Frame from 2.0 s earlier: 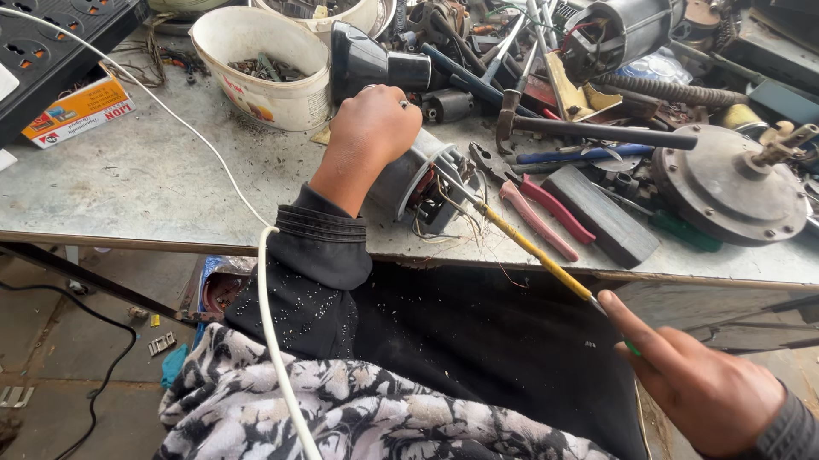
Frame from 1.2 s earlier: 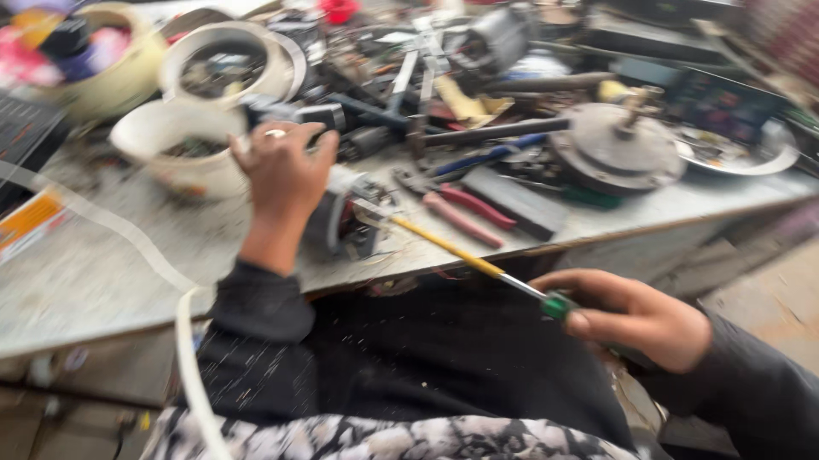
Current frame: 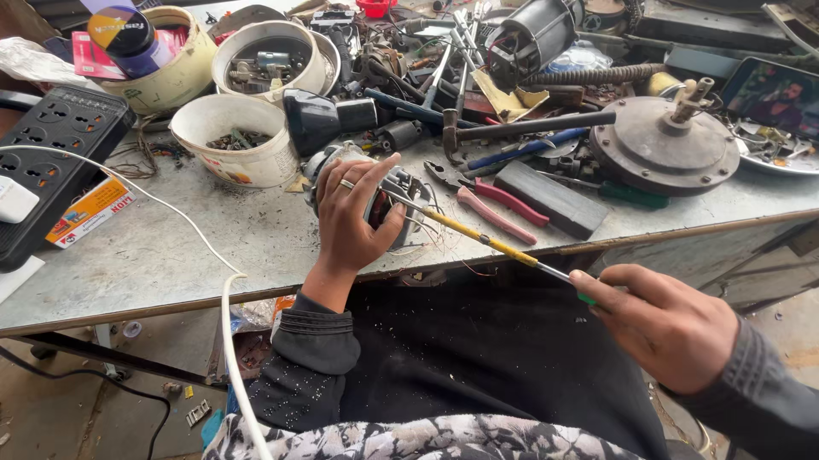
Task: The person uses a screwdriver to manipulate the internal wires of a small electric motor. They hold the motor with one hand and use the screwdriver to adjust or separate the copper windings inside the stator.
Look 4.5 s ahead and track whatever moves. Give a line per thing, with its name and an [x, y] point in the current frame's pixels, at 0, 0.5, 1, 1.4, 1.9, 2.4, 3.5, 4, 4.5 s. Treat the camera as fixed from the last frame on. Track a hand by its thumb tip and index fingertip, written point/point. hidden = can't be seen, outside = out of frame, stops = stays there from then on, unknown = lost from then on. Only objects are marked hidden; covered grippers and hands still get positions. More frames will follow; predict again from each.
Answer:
green-handled screwdriver with yellow shaft: [527, 259] [531, 252] [533, 259] [528, 264] [538, 262] [536, 265] [535, 274] [521, 279] [529, 273]
left hand: [398, 204]/[394, 160] [403, 201]/[404, 188] [401, 206]/[401, 191] [400, 206]/[400, 190] [399, 201]/[398, 191] [397, 203]/[398, 191] [398, 202]/[398, 189] [399, 198]/[396, 188] [380, 195]/[381, 178]
right hand: [606, 326]/[576, 276] [696, 304]/[634, 265] [658, 335]/[674, 299] [648, 341]/[662, 308] [653, 328]/[667, 287] [626, 343]/[653, 312] [625, 349]/[632, 308] [594, 335]/[599, 311] [608, 331]/[609, 296]

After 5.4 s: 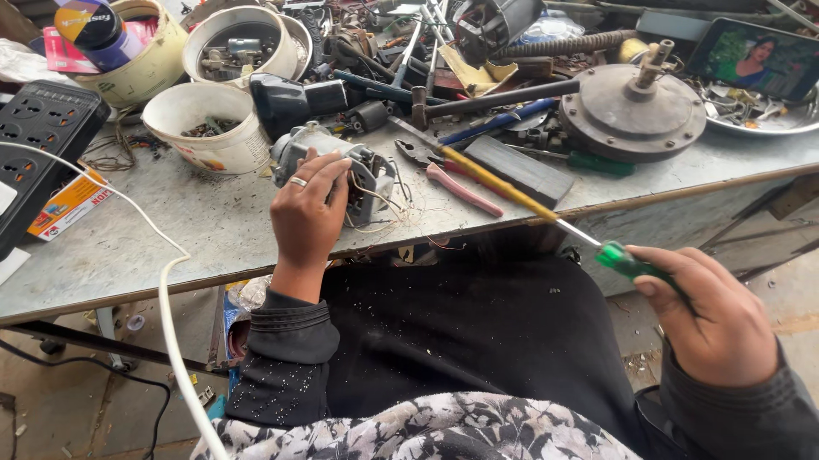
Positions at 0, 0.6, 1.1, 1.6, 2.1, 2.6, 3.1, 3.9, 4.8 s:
green-handled screwdriver with yellow shaft: [550, 216] [485, 246] [486, 242] [488, 238] [488, 233] [484, 233] [487, 235] [481, 244] [480, 242]
left hand: [345, 171]/[345, 161] [350, 180]/[346, 153] [349, 177]/[349, 156] [354, 174]/[350, 157] [361, 181]/[355, 162] [364, 182]/[358, 170] [367, 180]/[358, 163] [366, 181]/[335, 155] [369, 185]/[362, 165]
right hand: [639, 283]/[640, 250] [571, 290]/[551, 263] [568, 285]/[550, 258] [571, 279]/[553, 254] [569, 271]/[550, 244] [554, 299]/[553, 247] [594, 284]/[584, 260] [569, 308]/[576, 273] [559, 315]/[563, 273]

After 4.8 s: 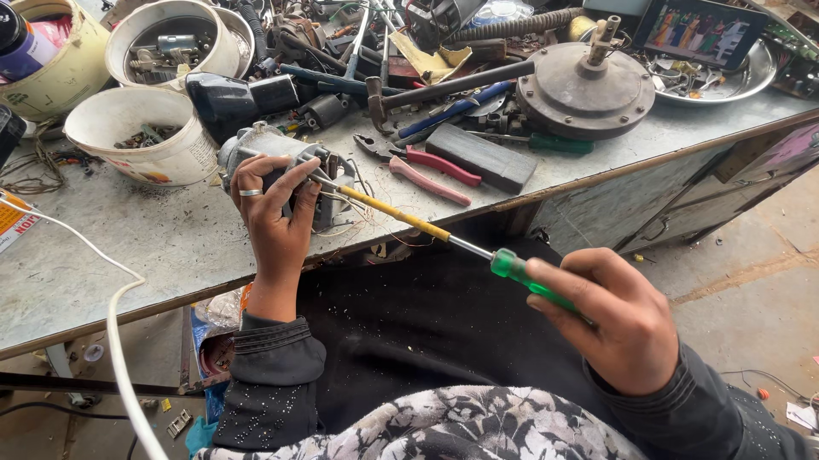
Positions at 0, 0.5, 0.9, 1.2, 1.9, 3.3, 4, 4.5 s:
green-handled screwdriver with yellow shaft: [448, 236] [447, 237] [449, 233] [449, 237] [449, 236] [450, 233] [448, 232] [494, 223]
left hand: [325, 186]/[315, 165] [323, 183]/[313, 168] [318, 182]/[303, 166] [319, 183]/[289, 159] [318, 183]/[312, 166] [317, 183]/[304, 173] [304, 180]/[281, 165] [295, 178]/[291, 167]
right hand: [534, 302]/[534, 260] [538, 295]/[547, 265] [537, 289]/[542, 247] [536, 300]/[538, 256] [536, 299]/[530, 260] [547, 300]/[544, 264] [544, 291]/[543, 258] [591, 272]/[595, 244]

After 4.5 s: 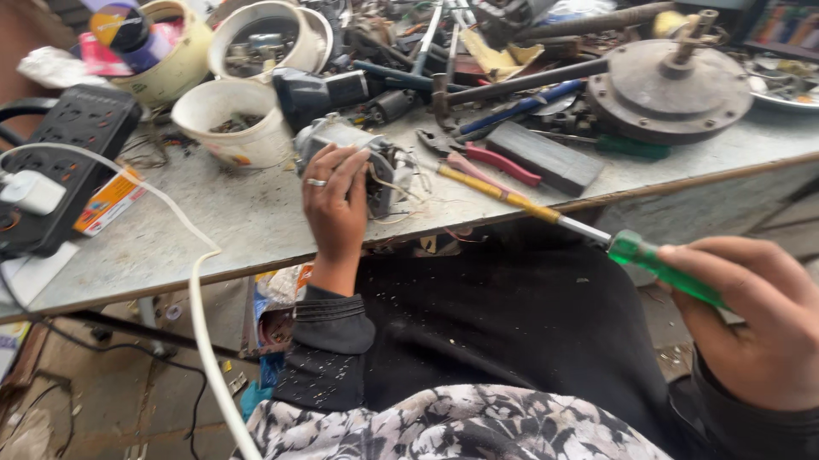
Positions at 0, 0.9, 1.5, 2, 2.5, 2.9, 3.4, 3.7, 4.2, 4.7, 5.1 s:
green-handled screwdriver with yellow shaft: [558, 218] [601, 215] [603, 219] [616, 211] [620, 210] [609, 211] [608, 207] [606, 211] [613, 213] [609, 218] [607, 219]
left hand: [366, 164]/[364, 153] [364, 162]/[368, 149] [364, 163]/[368, 150] [363, 167]/[370, 151] [365, 167]/[371, 149] [359, 164]/[363, 144] [364, 161]/[364, 136] [368, 157]/[363, 147] stops
right hand: [662, 278]/[668, 247] [703, 279]/[708, 245] [708, 281]/[710, 247] [720, 278]/[727, 245] [723, 279]/[728, 243] [717, 280]/[721, 244] [711, 266]/[719, 242] [709, 268]/[716, 243] [718, 277]/[720, 240] [711, 278]/[709, 241] [709, 279]/[707, 243]

